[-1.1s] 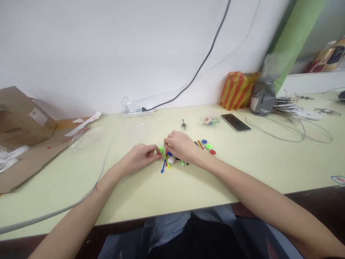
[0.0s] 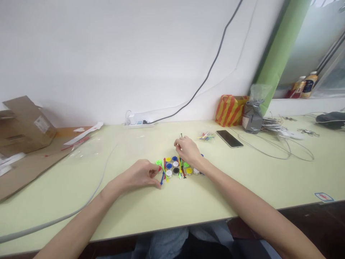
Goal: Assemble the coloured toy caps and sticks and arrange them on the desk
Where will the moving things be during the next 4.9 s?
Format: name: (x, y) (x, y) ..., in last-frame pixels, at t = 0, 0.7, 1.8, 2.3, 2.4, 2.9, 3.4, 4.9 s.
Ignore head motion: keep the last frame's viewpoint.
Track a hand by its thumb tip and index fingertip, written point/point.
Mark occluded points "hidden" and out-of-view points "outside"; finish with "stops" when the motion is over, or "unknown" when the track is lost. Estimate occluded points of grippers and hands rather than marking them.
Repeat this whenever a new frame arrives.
black toy stick: (182, 135) (182, 135) (168, 152) (169, 147) (172, 147) (164, 161) (166, 173) (166, 170)
black toy cap: (183, 139) (183, 139) (167, 152) (167, 156) (164, 158) (158, 146) (159, 146) (160, 180)
left hand: (163, 188)/(149, 178) (164, 174)/(150, 178) (166, 155)/(171, 152) (170, 158)/(168, 165) (169, 157)/(167, 165) (162, 146)/(165, 137) (162, 147)/(166, 141) (162, 181)/(152, 178)
right hand: (179, 146)/(175, 148) (188, 141)/(184, 135) (165, 156)/(165, 152) (168, 152)/(172, 155) (172, 147)/(176, 153) (162, 157)/(165, 166) (166, 161)/(170, 167) (172, 150)/(177, 158)

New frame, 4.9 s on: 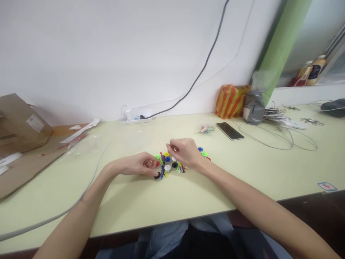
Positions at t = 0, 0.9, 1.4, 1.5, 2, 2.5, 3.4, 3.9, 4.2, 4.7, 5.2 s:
clear plastic bag: (205, 129) (205, 129) (205, 129) (205, 129) (205, 129) (205, 129) (205, 129) (202, 127) (204, 128) (193, 129) (198, 126)
left hand: (160, 177)/(150, 174) (158, 176)/(157, 171) (159, 175)/(159, 169) (159, 174)/(159, 169) (158, 174)/(159, 172) (159, 175)/(158, 172) (160, 149)/(155, 156) (155, 146)/(153, 150) (154, 146)/(154, 147) stops
right hand: (169, 145)/(174, 153) (169, 144)/(176, 153) (169, 145)/(175, 153) (169, 146)/(175, 154) (168, 146)/(174, 154) (168, 147)/(174, 154) (172, 141)/(176, 148) (206, 130)/(203, 124) (211, 132)/(205, 128) (197, 134)/(197, 133) (204, 122)/(205, 125)

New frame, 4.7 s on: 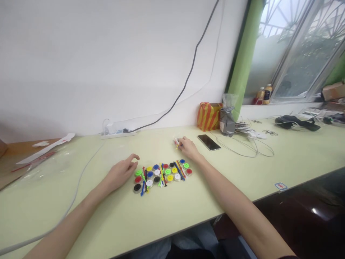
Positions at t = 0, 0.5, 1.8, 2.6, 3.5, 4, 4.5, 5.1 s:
clear plastic bag: (177, 142) (182, 140) (184, 129) (134, 146) (137, 145) (118, 154) (120, 157) (117, 158)
red toy stick with cap: hidden (176, 139) (168, 140) stops
left hand: (139, 163)/(139, 162) (137, 164)/(140, 162) (135, 162)/(139, 161) (147, 159)/(149, 162) (135, 153)/(135, 161) (115, 156)/(112, 156) (115, 165)/(132, 148) (117, 155)/(126, 144)
right hand: (182, 147)/(181, 147) (187, 136)/(188, 139) (193, 124)/(189, 127) (152, 156)/(155, 158) (156, 152)/(156, 155) (188, 148)/(179, 143) (183, 146)/(180, 147) (185, 142)/(185, 143)

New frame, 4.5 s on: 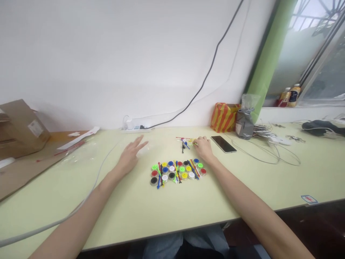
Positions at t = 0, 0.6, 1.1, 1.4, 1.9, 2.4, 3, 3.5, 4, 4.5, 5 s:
green toy stick: (195, 143) (199, 141) (199, 140) (201, 139) (194, 149) (195, 160) (192, 154) (209, 151) (208, 152) (218, 163) (215, 166)
green toy cap: hidden hidden hidden (199, 138) (188, 159) (189, 165) (185, 160) (208, 152) (204, 155) stops
left hand: (134, 157)/(148, 143) (135, 147)/(143, 138) (144, 156)/(143, 149) (153, 155)/(150, 141) (188, 164)/(182, 164) (190, 169)/(181, 171) (186, 165)/(177, 166) (177, 156)/(181, 150) (180, 159)/(185, 152) stops
right hand: (196, 145)/(193, 145) (199, 141)/(199, 142) (198, 139)/(198, 140) (197, 134)/(199, 138) (187, 157)/(188, 159) (186, 163)/(189, 165) (185, 161)/(185, 161) (209, 155)/(209, 155) (204, 158)/(204, 159) (208, 157)/(205, 156) (209, 165)/(213, 162)

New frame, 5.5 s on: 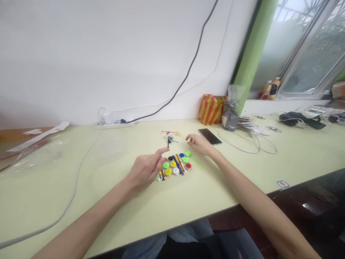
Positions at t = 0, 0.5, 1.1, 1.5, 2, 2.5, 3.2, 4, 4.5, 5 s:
black toy stick: (168, 143) (166, 144) (147, 145) (155, 149) (159, 148) (160, 148) (163, 153) (184, 144) (201, 161) (200, 162)
black toy cap: (169, 142) (166, 142) (145, 149) (152, 153) (161, 153) (163, 155) (163, 155) (162, 155) (166, 161) (166, 160)
left hand: (162, 159)/(168, 152) (157, 154)/(163, 149) (157, 150)/(158, 148) (160, 155)/(158, 153) (162, 155)/(163, 154) (166, 157)/(166, 156) (166, 158)/(166, 153) (165, 155)/(162, 155) (167, 164)/(167, 161) (168, 164)/(167, 161)
right hand: (189, 143)/(187, 142) (167, 142)/(168, 141) (155, 148)/(158, 150) (158, 152)/(160, 149) (162, 153)/(165, 153) (162, 150)/(164, 152) (163, 152)/(165, 151) (180, 143)/(182, 144) (200, 155)/(202, 161) (198, 157)/(201, 162)

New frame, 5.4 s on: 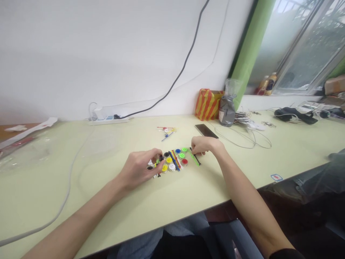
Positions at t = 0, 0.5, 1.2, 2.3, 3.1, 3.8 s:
black toy cap: (161, 158) (161, 158) (162, 154) (186, 157) (189, 154) (188, 154)
left hand: (162, 161)/(162, 158) (163, 161)/(162, 158) (164, 158)/(162, 153) (152, 149)/(156, 141) (146, 147)/(153, 138) (141, 145)/(148, 136)
right hand: (197, 155)/(199, 157) (196, 154)/(196, 153) (180, 143)/(183, 143) (185, 158)/(186, 158) (190, 156)/(190, 155) (191, 155)/(189, 155)

